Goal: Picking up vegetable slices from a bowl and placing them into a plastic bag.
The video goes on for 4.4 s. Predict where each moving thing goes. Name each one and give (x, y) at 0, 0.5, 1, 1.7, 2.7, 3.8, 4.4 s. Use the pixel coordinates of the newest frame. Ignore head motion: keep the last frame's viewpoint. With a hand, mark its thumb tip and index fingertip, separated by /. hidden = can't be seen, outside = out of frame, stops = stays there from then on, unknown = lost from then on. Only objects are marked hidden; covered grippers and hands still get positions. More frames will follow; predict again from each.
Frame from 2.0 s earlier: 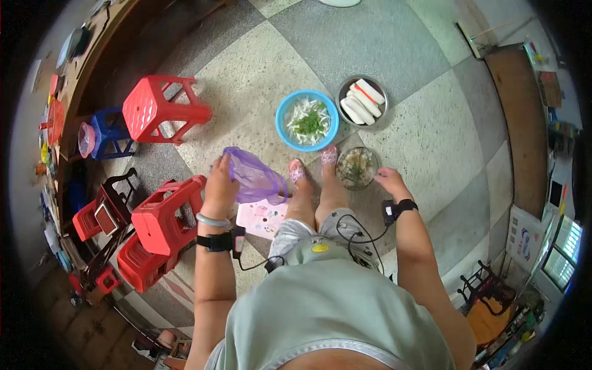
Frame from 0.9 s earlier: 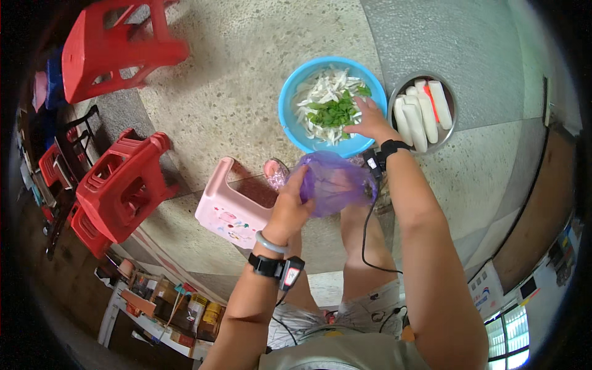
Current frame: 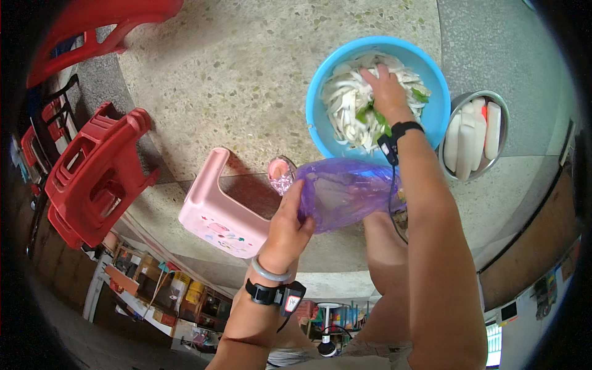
purple plastic bag: (346, 192) (354, 183) (326, 117) (360, 128) (290, 122) (310, 170) (296, 149)
handful of white vegetable slices and green leaves: (372, 109) (401, 105) (372, 160) (384, 120) (310, 116) hidden hidden
handful of white vegetable slices: hidden hidden hidden hidden (358, 130) (396, 195) (299, 148)
left hand: (306, 218)/(300, 180) (318, 205)/(307, 164) (344, 158)/(336, 115) (349, 196)/(353, 180) (210, 305)/(214, 281) (360, 276)/(348, 213) (328, 277)/(294, 211)
right hand: (379, 92)/(362, 71) (407, 107)/(409, 76) (375, 173)/(367, 138) (387, 112)/(384, 103) (356, 135)/(365, 101) (390, 212)/(381, 168) (287, 138)/(282, 117)

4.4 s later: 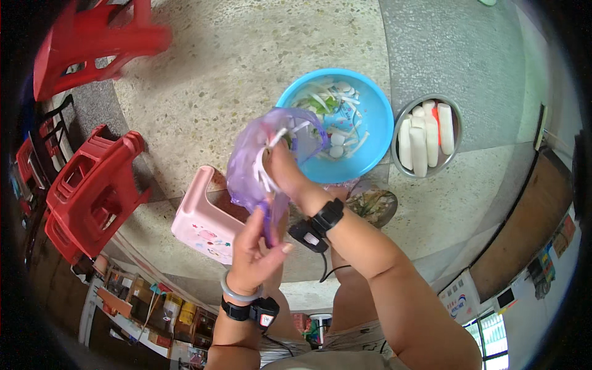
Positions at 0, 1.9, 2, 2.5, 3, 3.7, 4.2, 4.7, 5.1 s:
purple plastic bag: (259, 155) (227, 129) (228, 129) (222, 133) (223, 118) (224, 135) (228, 134) stops
handful of white vegetable strips with a green leaf: hidden (300, 134) (301, 134) (316, 153) (251, 133) (227, 133) stops
handful of white vegetable slices: hidden hidden hidden hidden hidden hidden (308, 147) (299, 159) (306, 154)
left hand: (289, 247)/(260, 197) (209, 178)/(209, 174) (208, 178)/(209, 174) (227, 183)/(212, 160) (245, 197)/(228, 169) (232, 189)/(213, 162) (235, 190)/(217, 163) stops
right hand: (256, 152)/(253, 137) (310, 145)/(303, 130) (311, 143)/(305, 129) (323, 147)/(321, 131) (232, 148)/(228, 143) (338, 138)/(353, 131) (296, 131)/(302, 111) (297, 170)/(299, 154) (305, 167)/(302, 153)

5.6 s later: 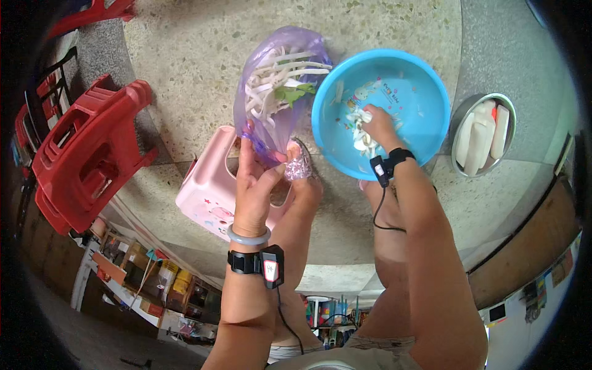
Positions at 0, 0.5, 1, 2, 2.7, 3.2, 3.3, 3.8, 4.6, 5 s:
purple plastic bag: (279, 88) (279, 66) (277, 84) (292, 79) (282, 84) (268, 90) (265, 93) (269, 96) (275, 92) (275, 92)
blue plastic basin: (380, 114) (380, 114) (380, 114) (380, 114) (380, 114) (380, 114) (380, 114) (380, 114) (380, 137) (394, 140)
handful of white vegetable slices: (363, 131) (257, 105) hidden hidden hidden hidden hidden hidden hidden hidden
small handful of white vegetable slices: hidden hidden (360, 135) (360, 140) (351, 143) (254, 107) (254, 107) (254, 107) hidden hidden
small handful of white vegetable strips: hidden hidden hidden hidden hidden hidden (355, 160) (358, 157) (342, 169) (361, 172)
left hand: (281, 169)/(254, 125) (287, 174)/(259, 130) (285, 168)/(257, 126) (309, 161)/(281, 124) (300, 165)/(272, 130) (279, 166)/(253, 135) (276, 165)/(253, 138) (249, 159)/(238, 149) (327, 150)/(324, 155) (343, 149)/(344, 156)
right hand: (363, 124)/(363, 112) (270, 120)/(258, 95) (353, 94)/(355, 92) (355, 148)/(361, 137) (350, 150)/(346, 143) (293, 101)/(287, 92) (353, 93)/(350, 88) (367, 153)/(361, 140) (336, 168)/(340, 161) (349, 160)/(340, 156)

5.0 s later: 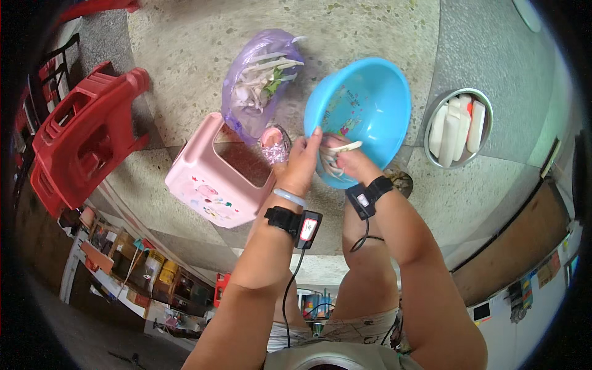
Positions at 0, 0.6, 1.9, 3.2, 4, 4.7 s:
blue plastic basin: (358, 121) (356, 117) (359, 130) (399, 123) (403, 119) (423, 104)
pinch of white vegetable scraps: hidden hidden hidden hidden (352, 178) (370, 176)
left hand: (316, 131)/(319, 140) (315, 131)/(317, 145) (316, 152)/(309, 134) (277, 150)/(278, 130) (258, 151)/(260, 128) (256, 139)/(263, 120)
right hand: (322, 143)/(314, 139) (329, 144)/(321, 134) (386, 100)/(383, 99) (383, 65)/(381, 56) (400, 106)/(396, 101) (392, 135)/(390, 127)

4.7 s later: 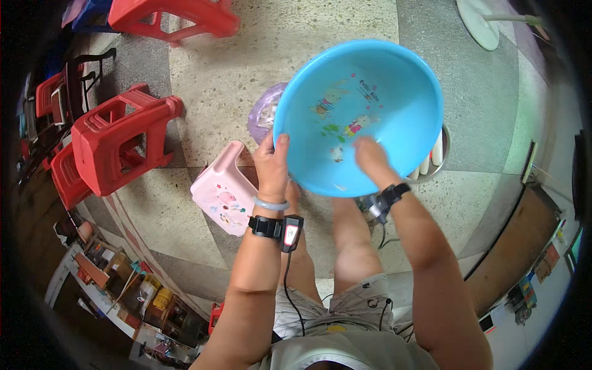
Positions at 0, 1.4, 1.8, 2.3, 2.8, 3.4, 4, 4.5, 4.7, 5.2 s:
blue plastic basin: (358, 117) (324, 144) (308, 131) (314, 138) (296, 134) (298, 143) (323, 178) (326, 165) (330, 172) (321, 177)
pinch of white vegetable scraps: (337, 154) (312, 180) (309, 175) (305, 169) (302, 163) (285, 175) (299, 187) (313, 198) (295, 147) hidden
left hand: (283, 135)/(285, 130) (250, 161)/(255, 152) (238, 156)/(246, 149) (248, 159)/(250, 149) (234, 161)/(237, 152) (244, 159)/(246, 153) (276, 172)/(281, 177) (282, 158)/(288, 162) (289, 166)/(292, 169) (287, 169)/(288, 171)
right hand: (358, 147)/(357, 143) (327, 163)/(325, 161) (313, 178)/(309, 173) (311, 176)/(309, 173) (326, 157)/(325, 151) (282, 180)/(286, 177) (295, 222)/(299, 217) (307, 191)/(307, 190) (291, 138)/(292, 139) (294, 119)/(294, 120)

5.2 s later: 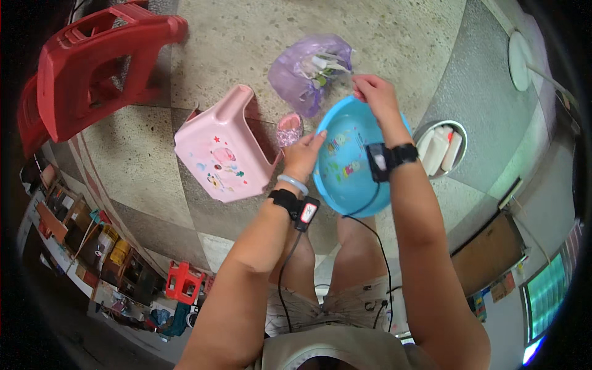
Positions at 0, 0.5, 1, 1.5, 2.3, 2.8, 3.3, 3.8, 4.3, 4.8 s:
purple plastic bag: (309, 72) (309, 72) (309, 72) (309, 72) (309, 72) (309, 72) (309, 72) (309, 72) (309, 72) (319, 62)
blue plastic basin: (359, 155) (386, 143) (403, 135) (414, 141) (404, 138) (403, 136) (402, 135) (395, 143) (349, 160) (338, 167)
small white vegetable sliver: hidden hidden hidden hidden (364, 189) (356, 165) (364, 160) (376, 158) (331, 60) hidden
left hand: (323, 135)/(318, 136) (327, 123)/(331, 119) (342, 123)/(345, 116) (354, 128)/(357, 120) (359, 125)/(357, 120) (355, 122)/(353, 119) (356, 124)/(353, 121) (351, 130)/(346, 129) (313, 147)/(313, 147) (287, 154)/(293, 157)
right hand: (355, 81)/(351, 82) (350, 148)/(348, 145) (350, 175)/(354, 172) (368, 157)/(363, 155) (358, 196)/(357, 189) (356, 171)/(355, 169) (360, 171)/(357, 167) (369, 160)/(367, 159) (332, 65)/(332, 59) (310, 88)/(317, 87)

